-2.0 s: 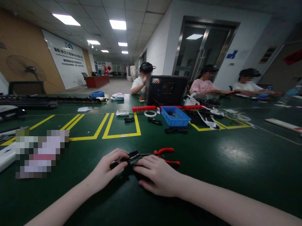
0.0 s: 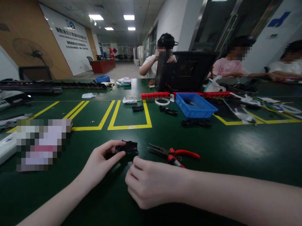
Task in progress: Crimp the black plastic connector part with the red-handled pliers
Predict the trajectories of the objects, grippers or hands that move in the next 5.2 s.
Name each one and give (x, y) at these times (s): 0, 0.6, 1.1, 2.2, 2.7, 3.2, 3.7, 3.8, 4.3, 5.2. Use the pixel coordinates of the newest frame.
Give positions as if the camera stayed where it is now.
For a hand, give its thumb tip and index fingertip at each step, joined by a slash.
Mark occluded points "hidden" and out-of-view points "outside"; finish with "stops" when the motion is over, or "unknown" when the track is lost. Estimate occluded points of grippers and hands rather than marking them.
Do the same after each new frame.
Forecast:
black plastic connector: (126, 149) (129, 153) (127, 160) (123, 166) (124, 167) (123, 169) (125, 171) (125, 172) (126, 166) (138, 164)
left hand: (124, 152)/(124, 143) (128, 156)/(135, 151) (130, 165)/(137, 156) (128, 175)/(130, 157) (129, 174)/(131, 160) (131, 174)/(131, 161) (133, 176)/(132, 166) (132, 176)/(132, 168) (132, 169)/(130, 162) (133, 159)/(137, 162)
right hand: (130, 187)/(132, 181) (133, 173)/(136, 171) (138, 161)/(137, 162) (138, 165)/(134, 165) (138, 167)/(135, 166) (135, 172)/(132, 171) (136, 169)/(132, 174) (136, 170)/(132, 175) (134, 168)/(135, 167) (183, 170)/(180, 143)

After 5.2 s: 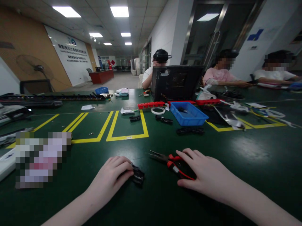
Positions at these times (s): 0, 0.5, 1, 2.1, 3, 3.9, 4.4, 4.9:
black plastic connector: (135, 174) (140, 175) (135, 177) (138, 178) (136, 179) (136, 181) (139, 181) (143, 176)
left hand: (130, 170)/(134, 172) (136, 173)/(139, 176) (136, 187)/(144, 185) (135, 182)/(137, 177) (136, 183)/(138, 178) (135, 184)/(138, 180) (136, 184)/(145, 176) (134, 182)/(147, 173)
right hand: (177, 178)/(174, 151) (171, 175)/(165, 157) (137, 188)/(136, 188) (148, 178)/(148, 180) (146, 182)/(145, 183) (146, 183)/(147, 187) (145, 182)/(146, 184) (154, 174)/(153, 167)

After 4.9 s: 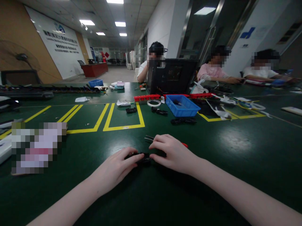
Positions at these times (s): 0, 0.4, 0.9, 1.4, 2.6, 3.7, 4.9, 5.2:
red-handled needle-nose pliers: (160, 141) (165, 145) (167, 145) (172, 149) (167, 161) (163, 160) (167, 160) (167, 160)
right hand: (152, 156)/(150, 150) (170, 156)/(168, 137) (169, 150)/(172, 142) (174, 153)/(172, 140) (170, 163)/(167, 149) (167, 162)/(165, 150) (171, 164)/(168, 151) (170, 165)/(170, 151)

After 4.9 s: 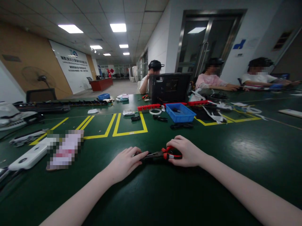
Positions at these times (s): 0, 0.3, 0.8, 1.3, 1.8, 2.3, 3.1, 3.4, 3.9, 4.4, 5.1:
left hand: (140, 162)/(148, 152) (139, 160)/(148, 152) (141, 163)/(147, 157) stops

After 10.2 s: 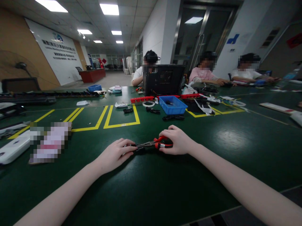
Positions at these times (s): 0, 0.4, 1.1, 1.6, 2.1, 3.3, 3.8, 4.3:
black plastic connector: (136, 149) (138, 154) (140, 159) (138, 153) (137, 149) stops
left hand: (132, 153)/(138, 149) (133, 155)/(139, 153) (138, 161)/(141, 160) (135, 156)/(139, 157) (134, 150)/(134, 153) (134, 147)/(133, 146) (135, 147)/(135, 147) (135, 148)/(137, 146)
right hand: (160, 149)/(159, 139) (160, 149)/(158, 138) (159, 148)/(157, 137) (161, 146)/(158, 135) (162, 144)/(159, 132) (161, 147)/(158, 133) (161, 147)/(157, 134) (161, 150)/(156, 138)

